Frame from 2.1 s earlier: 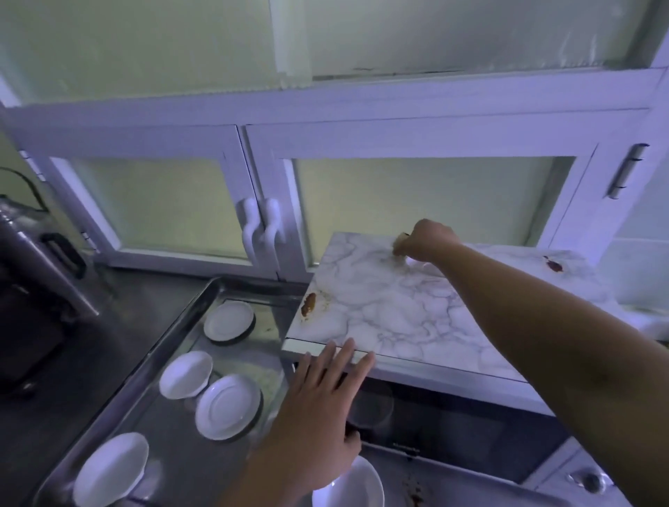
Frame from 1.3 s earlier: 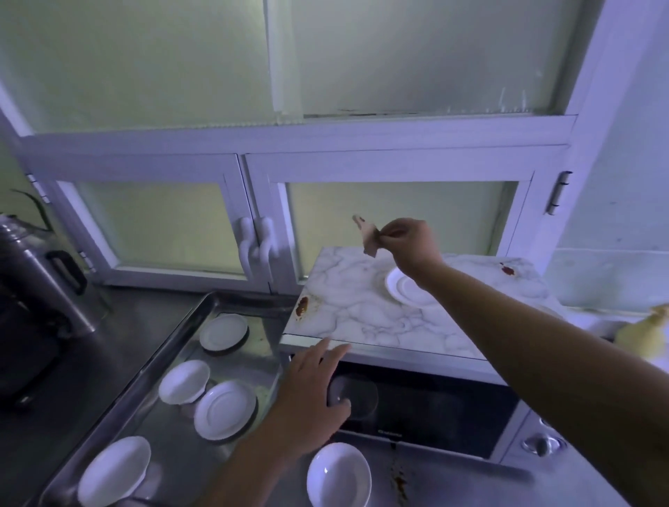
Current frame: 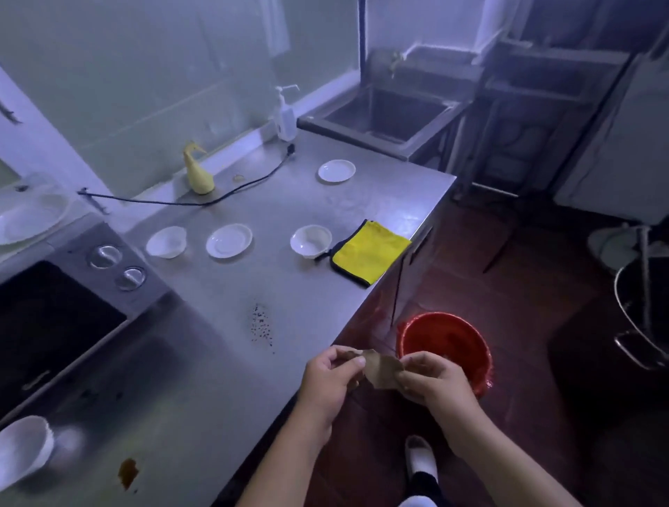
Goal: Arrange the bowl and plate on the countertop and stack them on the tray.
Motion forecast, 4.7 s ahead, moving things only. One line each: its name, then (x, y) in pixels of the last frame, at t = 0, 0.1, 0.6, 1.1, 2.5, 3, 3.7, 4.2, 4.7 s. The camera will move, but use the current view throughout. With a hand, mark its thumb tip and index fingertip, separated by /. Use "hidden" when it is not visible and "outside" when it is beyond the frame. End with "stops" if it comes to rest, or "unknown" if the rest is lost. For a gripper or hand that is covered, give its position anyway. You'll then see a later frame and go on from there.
brown paper scrap: (380, 369) (395, 368) (441, 361) (441, 361) hidden hidden hidden hidden hidden
left hand: (364, 365)/(366, 360) (393, 344)/(397, 340) (422, 266)/(420, 260) (400, 263)/(394, 236) (384, 323)/(360, 293) (275, 381)/(253, 360) (248, 329)/(239, 319) (212, 261)/(212, 261) (173, 251)/(174, 254)
right hand: (397, 381)/(396, 372) (424, 358)/(424, 350) (467, 334)/(469, 327) (455, 354)/(456, 354) (444, 314)/(438, 313) (336, 339)/(331, 338) (299, 261)/(288, 223) (305, 263)/(289, 232) (304, 264)/(286, 231)

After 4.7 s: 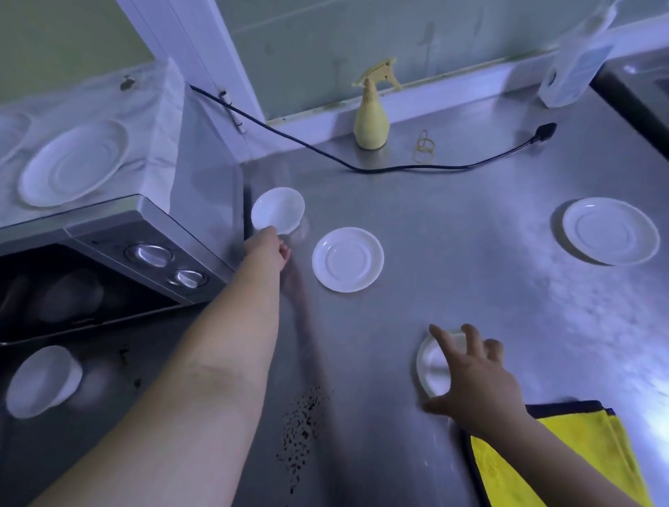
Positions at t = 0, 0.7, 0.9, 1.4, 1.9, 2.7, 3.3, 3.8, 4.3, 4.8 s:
small white bowl: (439, 364) (357, 405) (259, 475) outside outside outside outside outside outside outside
small white bowl: (278, 211) (210, 454) outside outside outside outside outside outside hidden hidden
left hand: (275, 233)/(277, 232) (182, 494)/(199, 473) outside outside outside outside outside outside outside outside
right hand: (416, 404)/(429, 320) (330, 463)/(344, 360) outside/(239, 426) outside outside outside outside outside outside outside

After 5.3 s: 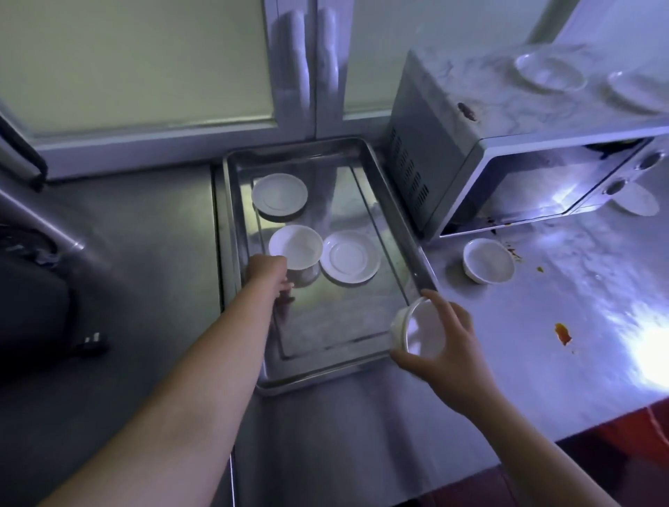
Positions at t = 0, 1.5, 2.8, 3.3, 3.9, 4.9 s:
small white bowl: (424, 329) (378, 411) (383, 300) (383, 300) hidden hidden
small white bowl: (296, 248) (347, 417) hidden hidden hidden hidden
small white bowl: (488, 261) (488, 261) (488, 261) (491, 261) (402, 291) (379, 303)
left hand: (284, 264)/(277, 263) (359, 458)/(353, 362) (334, 360)/(332, 348) (371, 315)/(357, 306) (354, 313)/(354, 299) (362, 323)/(352, 291)
right hand: (394, 358)/(420, 293) (351, 494)/(358, 360) (389, 284)/(409, 253) (503, 278)/(501, 276) (424, 285)/(416, 270) (407, 295)/(391, 277)

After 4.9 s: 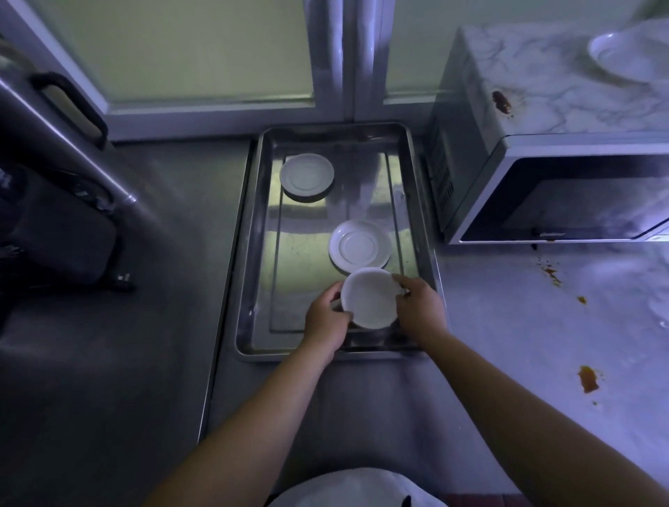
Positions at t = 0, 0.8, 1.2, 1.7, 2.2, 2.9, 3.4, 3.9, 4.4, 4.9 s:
small white bowl: (371, 298) (372, 303) (315, 297) (294, 294) (294, 294) (294, 294) (294, 294) (294, 295) (298, 288) (295, 289)
white saucer: (360, 247) (360, 247) (360, 247) (360, 247) (382, 267) (411, 272) (377, 315) (371, 292) (381, 294) (381, 294)
white saucer: (307, 175) (307, 175) (307, 175) (307, 175) (308, 175) (365, 245) hidden hidden hidden hidden
left hand: (349, 314)/(347, 281) (347, 314)/(351, 286) (285, 306)/(291, 279) (287, 262)/(288, 243) (303, 189)/(289, 180) (346, 234)/(356, 220) (336, 313)/(347, 293) (307, 320)/(281, 268) (313, 317)/(291, 263) (417, 265)/(432, 249)
right hand: (404, 296)/(393, 275) (402, 290)/(384, 272) (347, 304)/(336, 293) (371, 272)/(388, 261) (407, 284)/(409, 272) (439, 292)/(442, 275) (418, 315)/(404, 300) (401, 298)/(396, 295) (416, 307)/(415, 299) (613, 327)/(606, 311)

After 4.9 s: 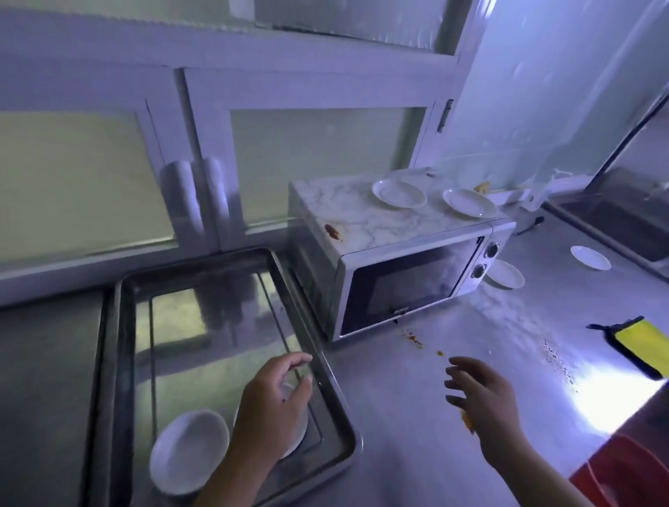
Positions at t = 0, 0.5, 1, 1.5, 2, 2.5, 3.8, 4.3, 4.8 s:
white saucer: (399, 193) (399, 193) (400, 196) (399, 207) (422, 249) (274, 432) hidden hidden hidden
white saucer: (469, 203) (469, 203) (459, 206) (464, 220) (485, 233) (353, 379) (273, 416) (269, 422) (269, 421)
left hand: (307, 380)/(314, 362) (418, 221)/(407, 204) (434, 200)/(389, 172) (437, 222)/(399, 185) (471, 275)/(419, 200) (312, 471)/(258, 386) outside outside/(168, 502) (396, 420)/(407, 406)
right hand: (455, 375)/(446, 364) (486, 230)/(495, 204) (453, 211)/(451, 177) (458, 221)/(452, 199) (488, 255)/(466, 195) (344, 421)/(321, 333) (242, 455)/(249, 379) (238, 462)/(249, 387) (517, 463)/(512, 450)

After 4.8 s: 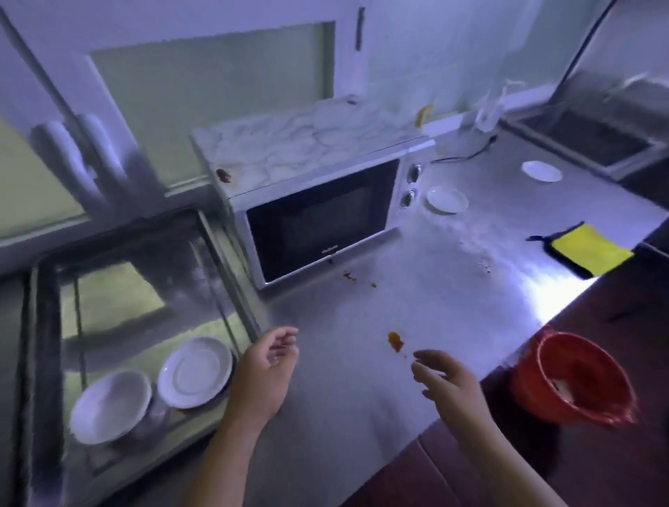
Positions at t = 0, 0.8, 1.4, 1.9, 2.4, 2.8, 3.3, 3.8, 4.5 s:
white saucer: (447, 200) (447, 200) (447, 200) (449, 199) (474, 202) (491, 257) outside outside outside
white saucer: (541, 170) (541, 170) (541, 170) (546, 170) (530, 188) (507, 247) (476, 402) outside hidden
left hand: (294, 347)/(300, 333) (498, 293)/(502, 290) (474, 234)/(474, 233) (447, 211)/(449, 211) (473, 211)/(463, 211) (503, 281)/(479, 275) outside outside outside
right hand: (412, 369)/(409, 359) (663, 299)/(666, 288) (624, 238)/(620, 235) (557, 175)/(567, 181) (554, 187)/(554, 180) (542, 237)/(538, 235) (509, 371)/(504, 372) outside outside

